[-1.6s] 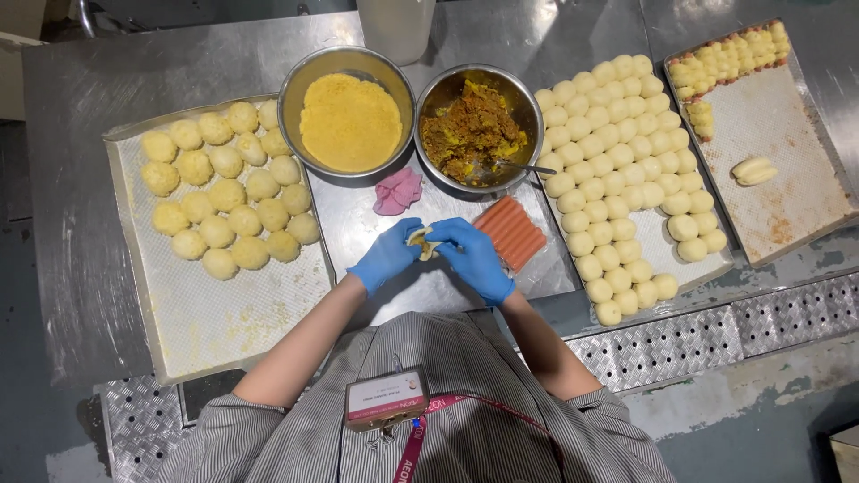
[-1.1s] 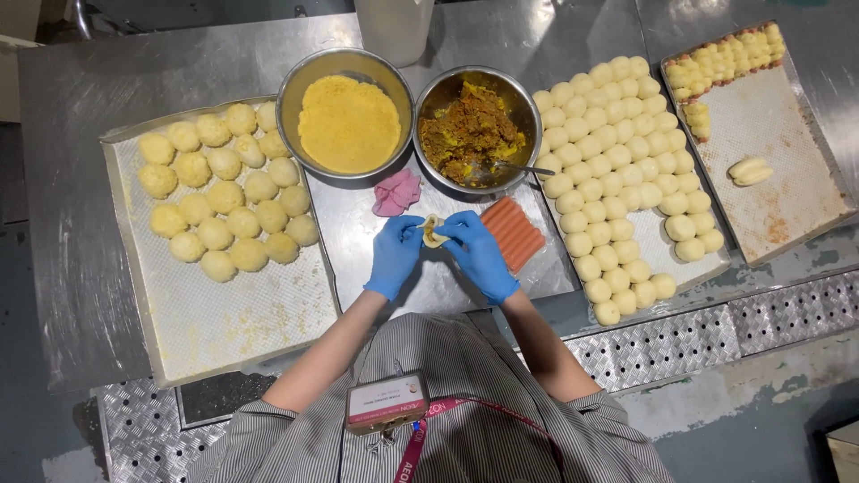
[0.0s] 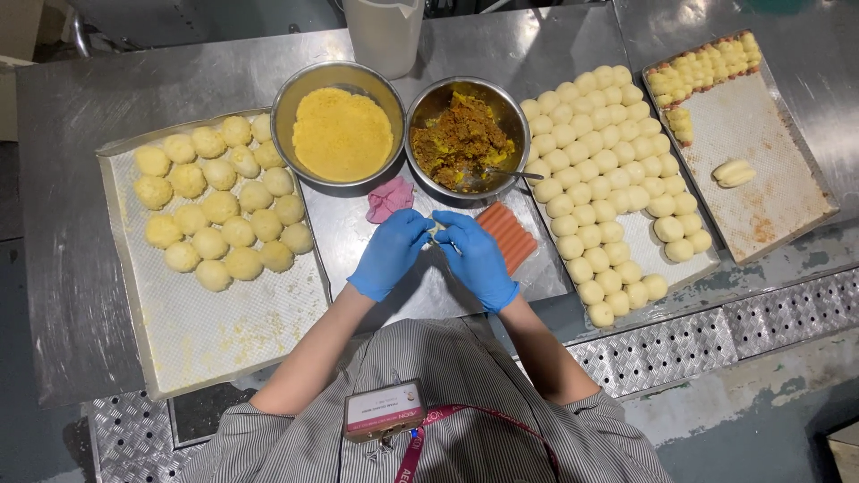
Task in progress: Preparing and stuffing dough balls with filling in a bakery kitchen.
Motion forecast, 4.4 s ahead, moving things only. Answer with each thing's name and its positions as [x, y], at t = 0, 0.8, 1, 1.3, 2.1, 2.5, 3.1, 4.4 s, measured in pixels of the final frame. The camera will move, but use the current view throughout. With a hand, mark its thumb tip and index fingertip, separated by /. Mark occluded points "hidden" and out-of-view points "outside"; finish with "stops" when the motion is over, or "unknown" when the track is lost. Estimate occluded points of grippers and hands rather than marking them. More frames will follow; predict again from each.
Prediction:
stuffed dough ball: [435, 232] [414, 250] [409, 250] [410, 245] [401, 226] [398, 212] [395, 217] [325, 156]
pale dough ball: [611, 232] [611, 232] [611, 232] [611, 232] [611, 232] [611, 232] [611, 232] [628, 257]
left hand: [428, 237]/[430, 226] [411, 211]/[429, 228] [408, 208]/[428, 225] [397, 206]/[418, 221] [388, 204]/[403, 203] [378, 195]/[394, 190] [379, 201]/[386, 188] [385, 186]/[370, 165]
right hand: [438, 242]/[439, 232] [424, 249]/[411, 228] [417, 259]/[404, 230] [417, 247]/[401, 223] [405, 237]/[404, 194] [406, 247]/[400, 209] [412, 238]/[404, 223] [613, 247]/[612, 245]

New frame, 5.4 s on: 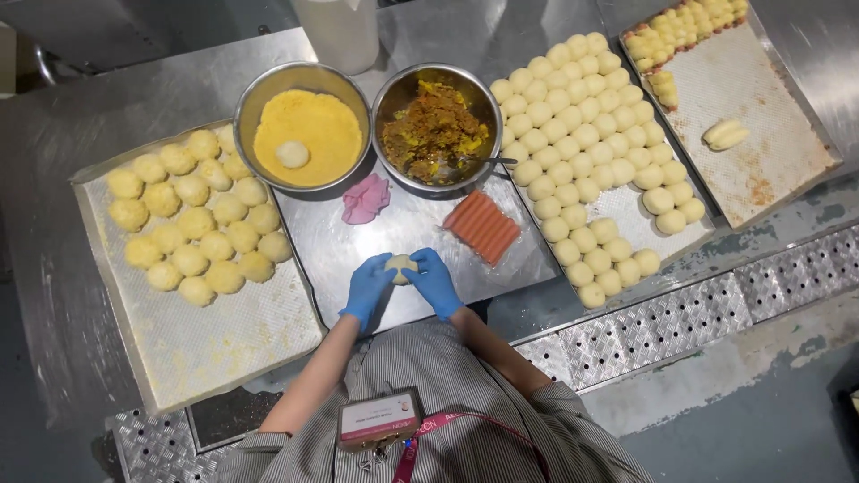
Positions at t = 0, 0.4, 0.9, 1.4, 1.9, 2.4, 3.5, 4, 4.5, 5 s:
pale dough ball: [400, 268] [397, 259] [398, 262] [396, 264] [394, 266] [396, 264] [393, 262] stops
left hand: [394, 272]/[390, 257] [404, 298]/[400, 269] [400, 280]/[398, 249] [399, 255]/[400, 238] [393, 190]/[392, 191] [416, 175]/[424, 163] [395, 268]/[395, 244] [396, 280]/[395, 246] [402, 297]/[397, 269] [396, 290]/[393, 266]
right hand: [405, 271]/[413, 259] [412, 289]/[407, 271] [412, 276]/[402, 251] [417, 274]/[403, 247] [416, 272]/[404, 250] [418, 271]/[406, 248] [418, 261]/[397, 240] [413, 268]/[396, 247] [410, 298]/[400, 267] [414, 290]/[411, 261]

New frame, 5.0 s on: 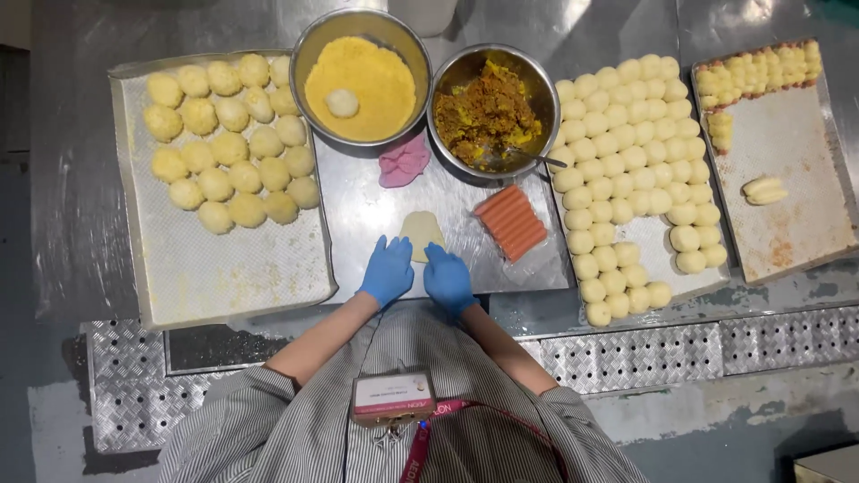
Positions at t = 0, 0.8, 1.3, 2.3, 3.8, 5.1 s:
pale dough ball: [421, 236] [424, 239] [428, 229] [430, 246] [449, 224] [443, 236]
left hand: [408, 268]/[410, 244] [422, 245]/[422, 210] [418, 272]/[422, 240] [429, 241]/[423, 228] [409, 202]/[421, 190] [439, 230]/[456, 214]
right hand: [426, 273]/[429, 243] [424, 246]/[427, 210] [416, 286]/[430, 245] [428, 243]/[432, 236] [473, 211]/[478, 202] [458, 215]/[474, 173]

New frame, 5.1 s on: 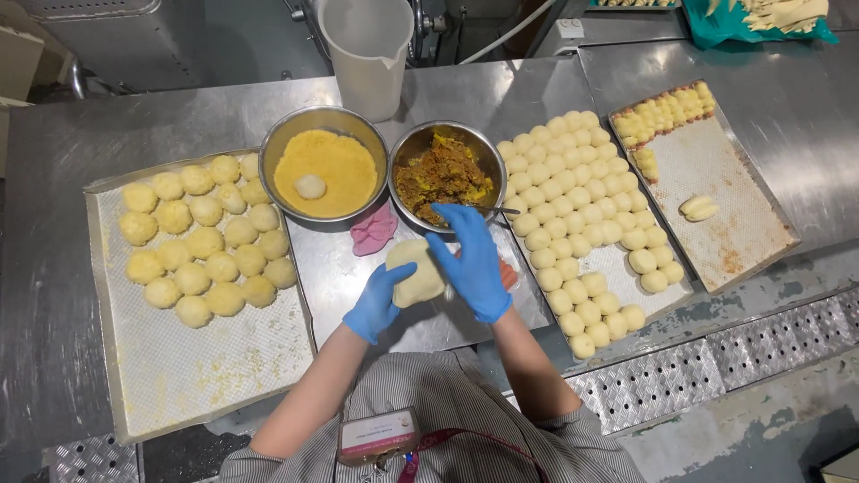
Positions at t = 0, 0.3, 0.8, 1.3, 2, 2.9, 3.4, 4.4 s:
pale dough ball: [415, 271] [408, 273] [379, 246] [402, 220] [392, 214] [409, 187] [375, 206] [400, 218]
metal spoon: [497, 209] [497, 209] [473, 202] [452, 200] [462, 201] [467, 174] [446, 199] [446, 197]
left hand: [411, 265]/[424, 250] [391, 267]/[411, 252] [372, 243]/[382, 229] [393, 214]/[409, 205] [377, 202]/[392, 197] [386, 176]/[405, 169] [353, 197]/[373, 186] [379, 203]/[402, 199]
right hand: [423, 244]/[431, 208] [426, 246]/[439, 198] [485, 206]/[483, 206] [450, 210]/[453, 212] [470, 201]/[465, 202] [475, 188]/[473, 176] [448, 209]/[446, 207] [444, 206]/[444, 211]

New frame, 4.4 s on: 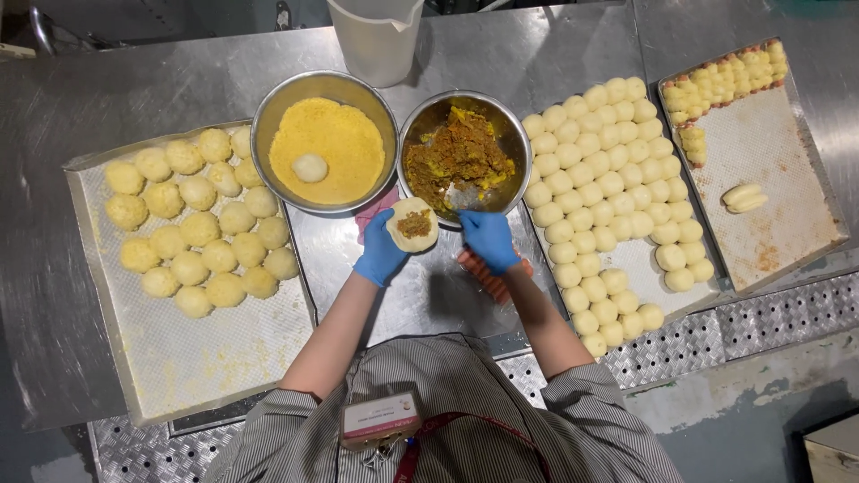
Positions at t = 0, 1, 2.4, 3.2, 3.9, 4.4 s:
pale dough ball: [412, 225] [428, 206] [426, 240] [429, 279] [433, 286] [424, 300]
metal spoon: [464, 205] [458, 203] [492, 212] stops
left hand: [388, 209]/[415, 202] [403, 183]/[431, 177] [424, 239]/[437, 212] [429, 279]/[438, 247] [436, 281]/[445, 255] [430, 278]/[446, 279]
right hand: [461, 215]/[461, 219] [495, 228]/[484, 209] [463, 245]/[457, 235] [468, 277]/[463, 264] [455, 288]/[454, 265] [444, 299]/[438, 279]

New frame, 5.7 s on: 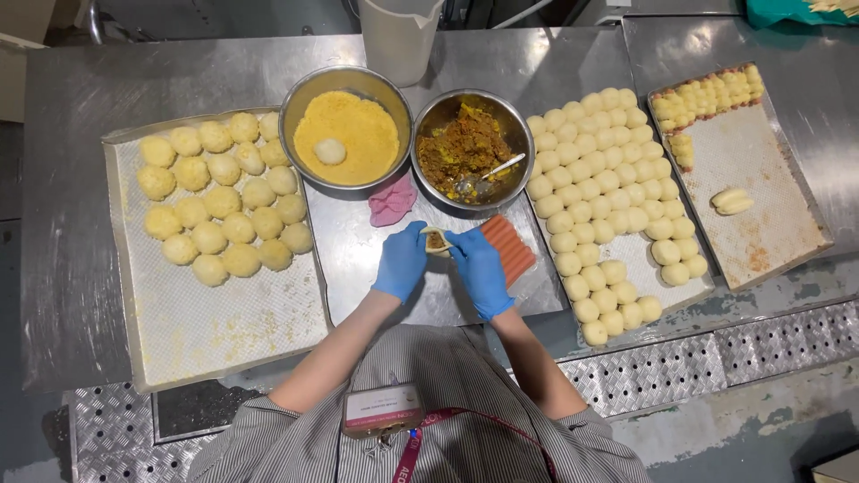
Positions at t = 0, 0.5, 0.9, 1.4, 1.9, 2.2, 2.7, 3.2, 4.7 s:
pale dough ball: [435, 241] [438, 242] [439, 240] [444, 241] [445, 236] [434, 244] [415, 250] [419, 250] [410, 216]
left hand: [422, 236]/[425, 226] [425, 239]/[422, 232] [429, 233]/[434, 230] [440, 249]/[441, 231] [440, 242]/[443, 212] [426, 221]/[447, 213] [420, 213]/[444, 233] [404, 213]/[425, 220] [386, 202]/[405, 187]
right hand: [451, 249]/[448, 233] [451, 245]/[449, 234] [447, 252]/[444, 238] [451, 244]/[455, 227] [440, 245]/[449, 229] [439, 240]/[442, 226] [423, 259]/[416, 229] [425, 244]/[417, 224] [416, 244]/[437, 190]

